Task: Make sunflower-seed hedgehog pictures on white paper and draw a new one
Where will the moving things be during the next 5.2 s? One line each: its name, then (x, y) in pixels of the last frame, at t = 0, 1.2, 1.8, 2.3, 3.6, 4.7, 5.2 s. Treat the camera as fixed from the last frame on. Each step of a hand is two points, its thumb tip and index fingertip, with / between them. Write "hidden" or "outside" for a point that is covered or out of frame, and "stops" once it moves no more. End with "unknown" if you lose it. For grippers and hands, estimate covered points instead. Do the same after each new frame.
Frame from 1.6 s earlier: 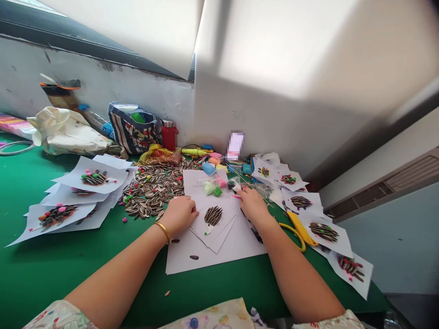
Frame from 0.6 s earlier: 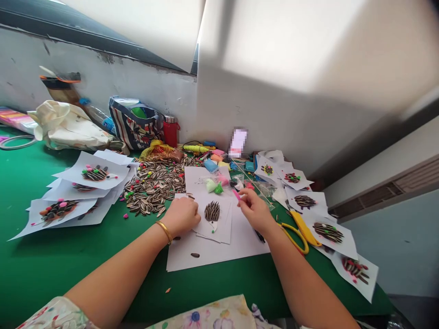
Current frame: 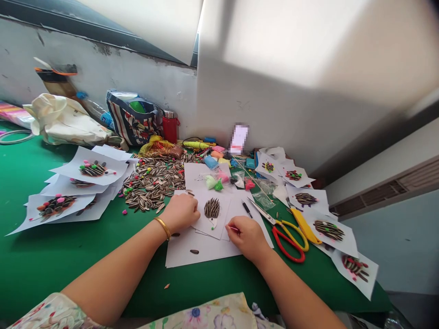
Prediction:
pink clay sculpting tool: (233, 228) (229, 232) (226, 236) (226, 237) (226, 237) (236, 221) hidden
left hand: (194, 211)/(192, 214) (195, 211)/(193, 214) (196, 211)/(193, 214) (196, 211)/(193, 214) (195, 211)/(193, 214) (195, 211)/(193, 214) (197, 202)/(194, 204)
right hand: (229, 226)/(230, 231) (227, 229)/(223, 231) (229, 234)/(225, 236) (229, 236)/(226, 239) (228, 234)/(225, 237) (235, 218)/(231, 217) (246, 210)/(238, 204)

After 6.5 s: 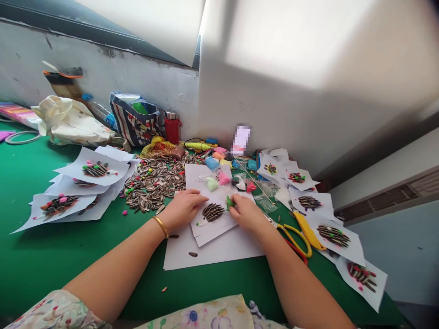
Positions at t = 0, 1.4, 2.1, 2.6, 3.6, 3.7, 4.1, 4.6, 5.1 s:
bag of green clay: (230, 203) (222, 211) (221, 211) (223, 206) (241, 194) stops
bag of red clay: (251, 186) (251, 186) (251, 186) (251, 186) (249, 185) (237, 194) (228, 201) (231, 197) (234, 198)
left hand: (198, 204)/(209, 201) (215, 213)/(219, 211) (213, 209)/(216, 210) (213, 208)/(221, 204) (210, 205)/(216, 200) (210, 204)/(215, 199) (210, 204)/(212, 200) (193, 195)/(192, 198) (219, 172)/(216, 176)
right hand: (232, 208)/(231, 206) (222, 213)/(217, 213) (221, 214)/(218, 212) (225, 209)/(220, 204) (248, 189)/(248, 191) (238, 197)/(240, 195) (226, 205)/(226, 199) (230, 202)/(231, 196) (232, 202)/(232, 196)

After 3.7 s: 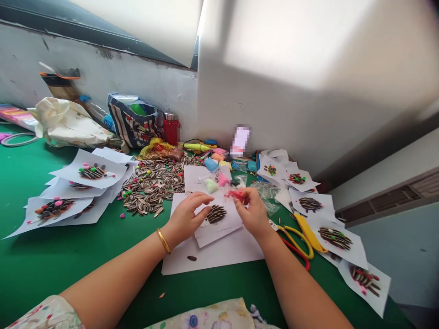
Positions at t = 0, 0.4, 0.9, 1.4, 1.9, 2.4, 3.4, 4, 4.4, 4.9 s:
bag of red clay: (237, 196) (227, 203) (230, 200) (234, 201) (238, 196) (229, 202) (223, 209) (221, 215) (220, 216) (239, 196)
left hand: (209, 206)/(214, 201) (209, 206)/(211, 202) (192, 197)/(191, 200) (218, 174)/(215, 178) (226, 173)/(226, 171) (216, 203)/(214, 199) (210, 205)/(209, 208) (214, 212)/(210, 219) (216, 215)/(213, 221) (212, 200)/(212, 203)
right hand: (237, 199)/(240, 197) (225, 208)/(226, 201) (230, 204)/(231, 198) (231, 205)/(232, 198) (235, 200)/(236, 195) (228, 206)/(226, 196) (223, 211)/(220, 207) (217, 219)/(214, 216) (219, 219)/(216, 220) (240, 203)/(237, 193)

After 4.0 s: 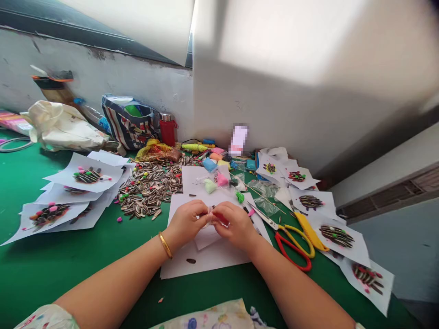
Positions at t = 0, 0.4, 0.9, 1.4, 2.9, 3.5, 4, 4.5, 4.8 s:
white paper with sunflower-seed hedgehog: (210, 228) (210, 228) (210, 228) (210, 228) (214, 217) (214, 213) stops
bag of red clay: (219, 217) (219, 218) (238, 196) hidden (241, 199) stops
left hand: (212, 214)/(208, 221) (215, 216)/(212, 222) (210, 202)/(210, 204) (212, 205)/(210, 206) (211, 241)/(216, 203) (207, 235)/(214, 202) (203, 231)/(211, 203) stops
right hand: (216, 221)/(213, 218) (218, 220)/(214, 221) (239, 203)/(236, 193) (235, 203)/(230, 193) (238, 203)/(236, 206) (216, 221)/(213, 222) (211, 225)/(209, 225) (234, 212)/(233, 214) (235, 222)/(233, 220)

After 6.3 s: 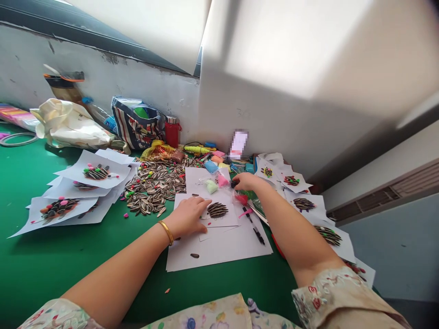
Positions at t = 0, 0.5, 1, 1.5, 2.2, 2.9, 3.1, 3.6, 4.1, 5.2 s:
bag of black clay: (235, 183) (234, 176) (235, 177) (221, 193) (223, 207) (222, 207) (221, 208) (221, 209) stops
left hand: (206, 231)/(213, 203) (207, 230)/(213, 203) (210, 224)/(212, 203) (212, 199)/(208, 196) (212, 199)/(208, 199) (216, 208)/(217, 204) (214, 209)/(220, 205) (214, 211)/(217, 211) (218, 211)/(217, 212) (216, 210)/(214, 216)
right hand: (236, 188)/(233, 183) (242, 183)/(240, 182) (239, 180)/(241, 181) (225, 202)/(225, 196) (222, 212)/(221, 204) (224, 209)/(221, 203) (224, 209)/(222, 204) (221, 210)/(220, 209) stops

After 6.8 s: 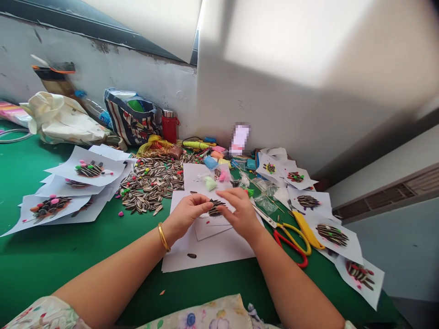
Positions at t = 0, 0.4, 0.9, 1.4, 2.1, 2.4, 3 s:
white paper with sunflower-seed hedgehog: (215, 210) (215, 210) (216, 209) (216, 211) (208, 215) (204, 216) (203, 216)
small blank white paper: (206, 232) (206, 232) (206, 232) (212, 240) (212, 246) stops
left hand: (215, 204)/(211, 207) (211, 199)/(215, 203) (196, 204)/(209, 198) (202, 206)/(198, 205) (196, 206)/(192, 209) (192, 202)/(209, 195) (194, 204)/(208, 196)
right hand: (219, 205)/(216, 193) (228, 200)/(225, 200) (239, 208)/(233, 206) (239, 213)/(234, 210) (232, 212)/(227, 210) (225, 209)/(220, 207) (228, 218)/(219, 210)

